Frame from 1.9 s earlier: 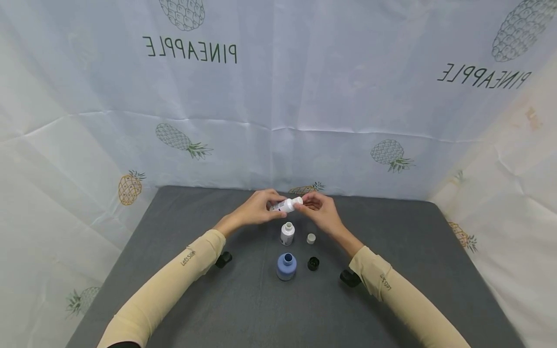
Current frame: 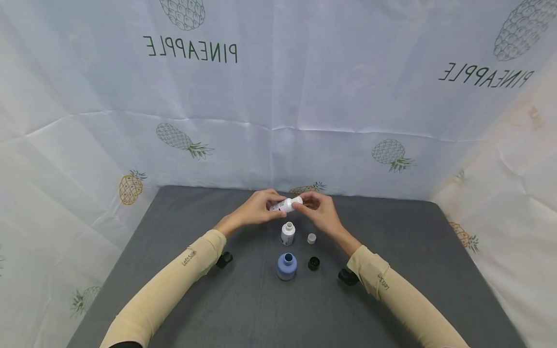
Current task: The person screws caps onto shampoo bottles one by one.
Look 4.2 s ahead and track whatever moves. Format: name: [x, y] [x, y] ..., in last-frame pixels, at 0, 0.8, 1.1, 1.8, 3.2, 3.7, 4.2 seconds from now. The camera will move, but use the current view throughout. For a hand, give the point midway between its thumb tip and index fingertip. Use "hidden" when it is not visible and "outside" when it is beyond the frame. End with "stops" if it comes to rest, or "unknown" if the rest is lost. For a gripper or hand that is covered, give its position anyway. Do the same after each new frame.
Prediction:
small white bottle: [284, 206] [282, 206] [283, 207] [285, 205] [290, 204] [294, 205] [295, 210]
right hand: [295, 203] [295, 202] [294, 203] [297, 201] [304, 200] [311, 203] [315, 207]

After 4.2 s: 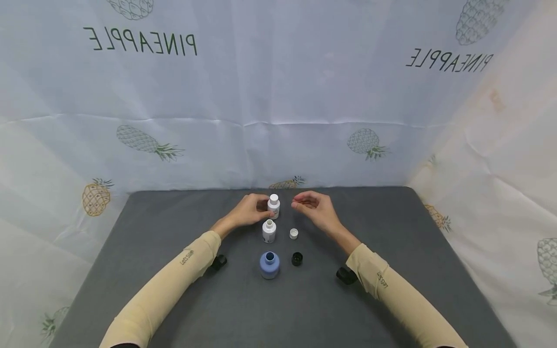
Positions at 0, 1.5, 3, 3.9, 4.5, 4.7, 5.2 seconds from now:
white bottle with blue label: [269, 231] [269, 232] [265, 227] [260, 224] stops
white screw cap: [293, 233] [293, 233] [293, 233] [294, 233] [293, 225] [289, 222] [278, 225]
left hand: [274, 213] [267, 235] [264, 233] [257, 230] stops
right hand: [293, 203] [294, 224] [293, 235] [292, 237] [292, 230] [287, 227] [276, 229]

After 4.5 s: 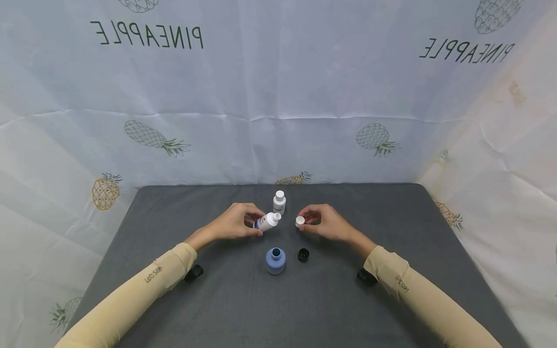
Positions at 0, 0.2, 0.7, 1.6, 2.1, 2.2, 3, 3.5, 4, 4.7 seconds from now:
white screw cap: [299, 221] [295, 219] [285, 221] [282, 217] stops
right hand: [299, 227] [294, 224] [283, 225] [280, 219] stops

